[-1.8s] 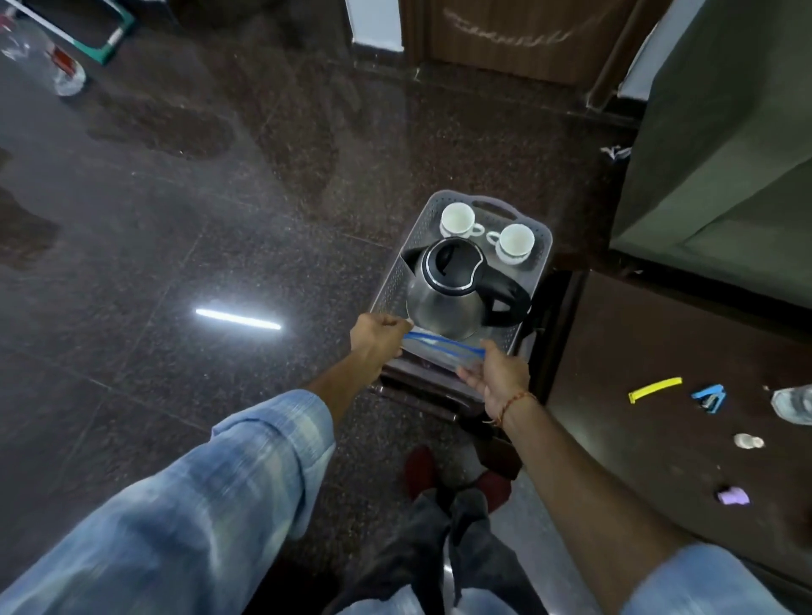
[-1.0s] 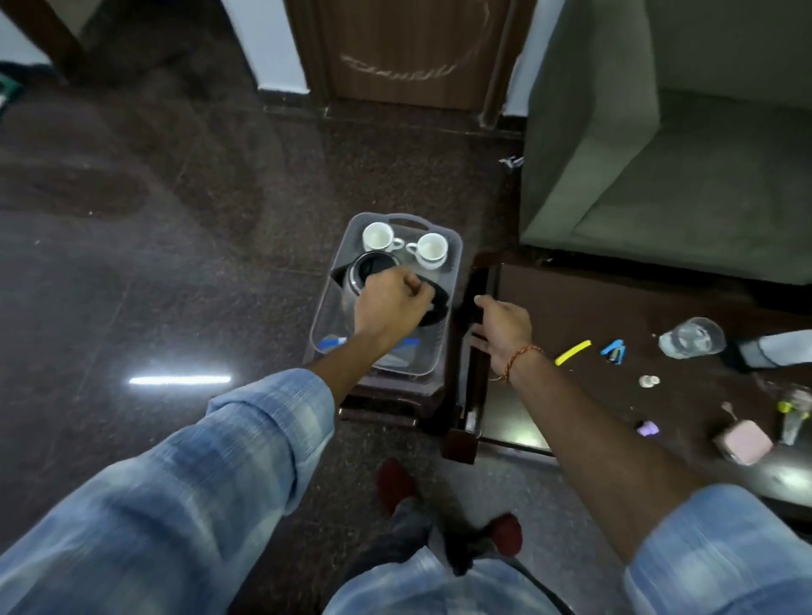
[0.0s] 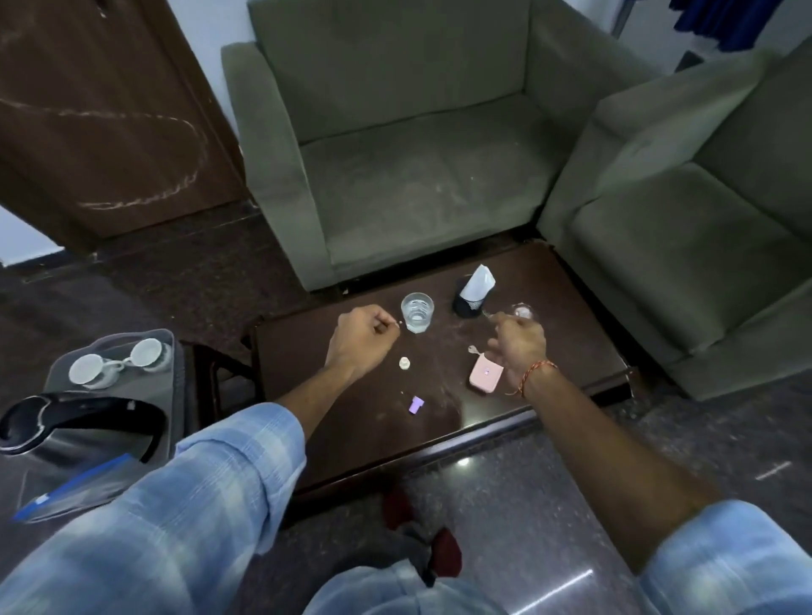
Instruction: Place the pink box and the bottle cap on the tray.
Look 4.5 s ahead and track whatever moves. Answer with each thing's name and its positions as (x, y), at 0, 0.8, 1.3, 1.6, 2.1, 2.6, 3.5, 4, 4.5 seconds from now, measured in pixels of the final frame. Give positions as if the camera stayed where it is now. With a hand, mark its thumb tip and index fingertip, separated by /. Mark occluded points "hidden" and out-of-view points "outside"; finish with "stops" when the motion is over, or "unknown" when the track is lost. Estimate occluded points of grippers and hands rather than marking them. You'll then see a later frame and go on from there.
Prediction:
small pink box: (486, 373) (486, 373) (479, 369) (478, 366) (473, 338) (239, 307) (87, 355) (126, 378) (136, 385)
small cream bottle cap: (405, 363) (405, 363) (405, 363) (399, 357) (385, 345) (55, 374) outside (42, 399) (61, 401)
left hand: (396, 327)/(398, 331) (421, 348)/(430, 335) (412, 370)/(406, 353) (412, 372)/(409, 365) (382, 347)/(383, 345) (49, 382)/(62, 367) outside (41, 401)/(48, 396) (81, 411)/(94, 410)
right hand: (493, 318)/(493, 320) (505, 356)/(509, 344) (465, 372)/(492, 351) (460, 379)/(488, 359) (474, 359)/(463, 308) (252, 347)/(234, 293) (88, 377)/(87, 343) (123, 395)/(122, 363) (137, 398)/(138, 368)

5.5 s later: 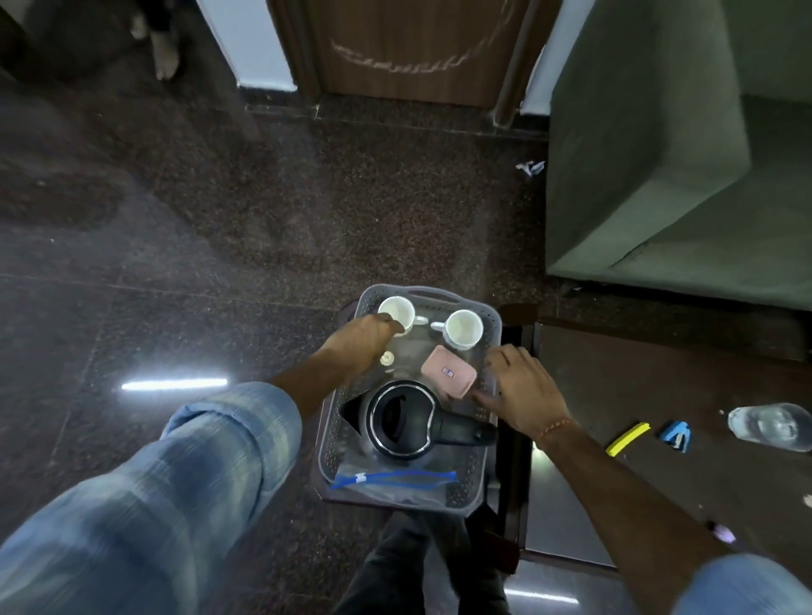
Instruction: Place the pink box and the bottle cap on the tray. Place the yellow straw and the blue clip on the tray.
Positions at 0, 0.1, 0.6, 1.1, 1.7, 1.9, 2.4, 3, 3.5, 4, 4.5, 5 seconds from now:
yellow straw-like stick: (628, 437) (628, 437) (628, 437) (628, 437) (628, 437) (632, 436) (648, 439) (531, 377) (392, 343) (395, 346) (397, 347) (404, 350)
blue clip: (676, 435) (676, 435) (676, 435) (676, 435) (676, 435) (678, 431) (705, 435) (693, 388) (502, 371) (456, 369) (447, 372) (449, 376)
left hand: (378, 345)/(405, 327) (407, 333)/(431, 316) (675, 431)/(682, 400) (742, 507)/(734, 473) (656, 468)/(639, 452) (634, 459)/(615, 442) (634, 450)/(624, 443) (515, 415)/(507, 387) (362, 358)/(371, 349) (362, 347)/(365, 344) (361, 339)/(365, 343) (409, 329)/(405, 325)
right hand: (478, 393)/(491, 366) (510, 390)/(522, 362) outside outside (720, 445)/(720, 453) (669, 429)/(682, 445) (703, 448)/(718, 457) (726, 423)/(703, 386) (509, 393)/(504, 369) (461, 382)/(458, 361) (440, 376)/(452, 365) (525, 390)/(530, 364)

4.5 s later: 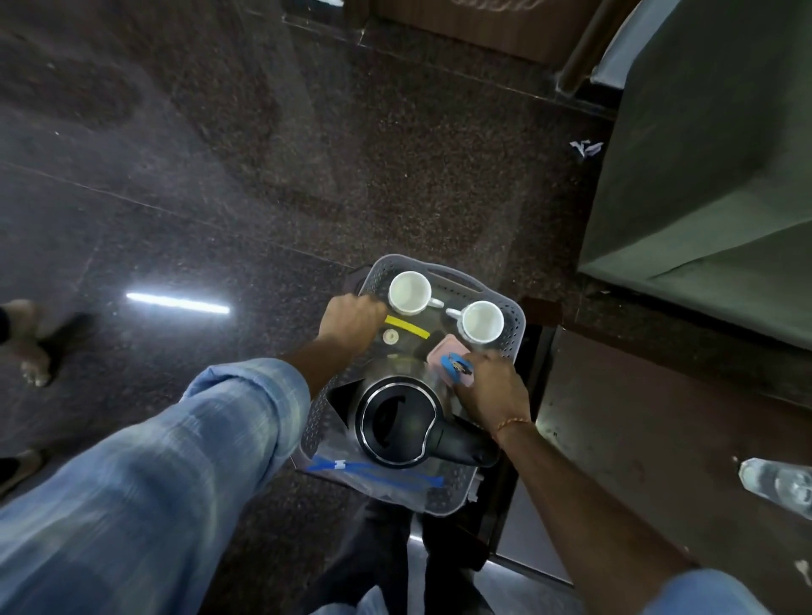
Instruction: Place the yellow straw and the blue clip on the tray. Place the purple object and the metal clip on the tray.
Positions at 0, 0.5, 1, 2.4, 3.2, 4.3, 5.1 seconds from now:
small purple object: (699, 583) (699, 583) (699, 583) (699, 583) (704, 585) (753, 597) (708, 596)
left hand: (367, 312)/(372, 316) (425, 316)/(421, 309) outside outside (715, 588)/(702, 575) (765, 607)/(756, 594) (703, 605)/outside
right hand: (448, 372)/(464, 360) (543, 412)/(553, 382) outside outside outside outside outside

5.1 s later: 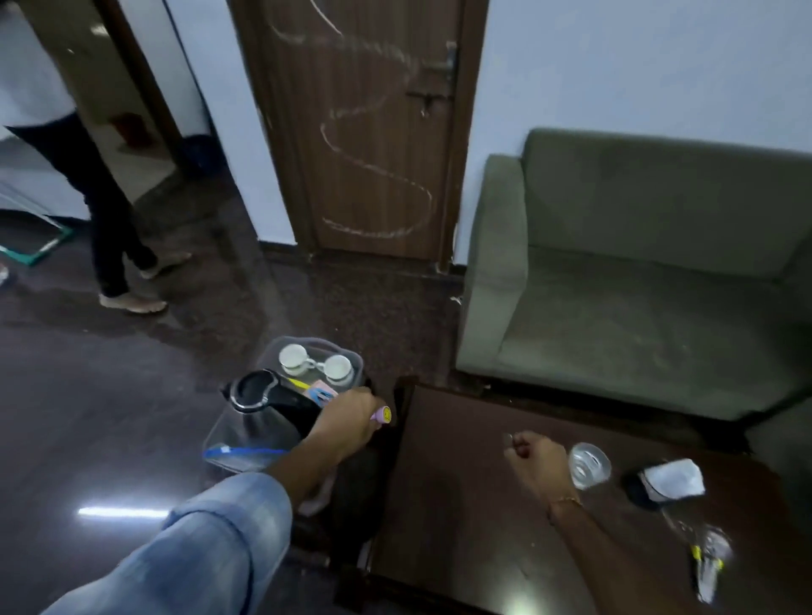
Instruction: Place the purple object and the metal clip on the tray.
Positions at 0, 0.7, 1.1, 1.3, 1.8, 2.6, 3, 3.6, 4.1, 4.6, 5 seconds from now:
small purple object: (382, 415) (233, 355) (249, 348) (260, 358) hidden hidden hidden hidden hidden hidden hidden
small silver key: hidden (337, 367) (318, 369) (316, 370) hidden hidden hidden hidden hidden hidden hidden
left hand: (374, 414)/(367, 422) (232, 354)/(230, 358) (243, 355)/(249, 355) (252, 362)/(262, 364) (270, 381)/(276, 380) (316, 341)/(325, 340) (482, 402)/(494, 394) (686, 484)/(700, 479) (721, 508)/(733, 504) (696, 568)/(699, 554) (654, 572)/(656, 560)
right hand: (501, 449)/(500, 454) (338, 372)/(335, 373) (326, 374)/(323, 381) (323, 376)/(321, 382) (315, 377)/(316, 382) (393, 377)/(396, 375) (543, 462)/(550, 452) (781, 584)/(781, 580) outside (749, 581)/(759, 597) (697, 570)/(716, 585)

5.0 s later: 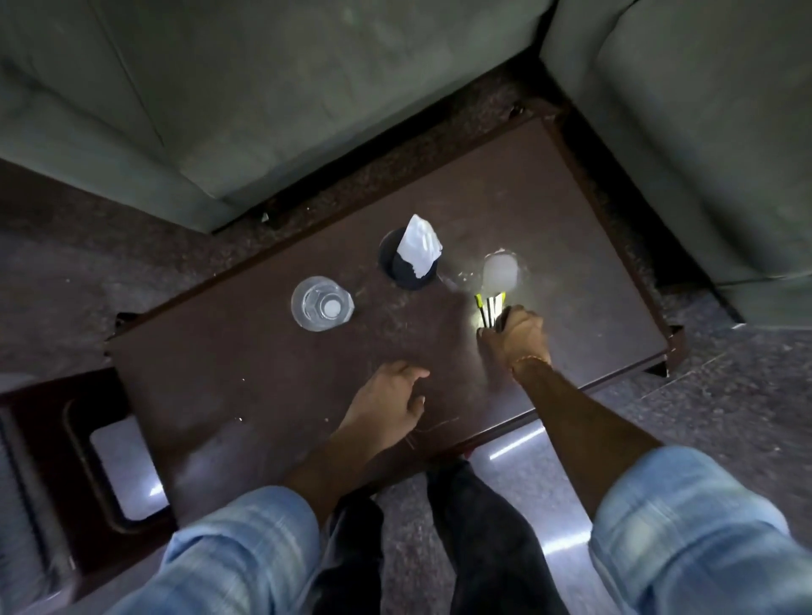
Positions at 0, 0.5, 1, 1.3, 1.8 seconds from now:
metal clip with yellow tips: (490, 311) (508, 331) (302, 385) (39, 426) outside
left hand: (422, 393)/(428, 368) (378, 407)/(388, 374) (68, 473)/(88, 406) outside outside
right hand: (482, 329)/(509, 323) (497, 354)/(522, 350) (309, 428)/(323, 436) (71, 466)/(72, 466) outside

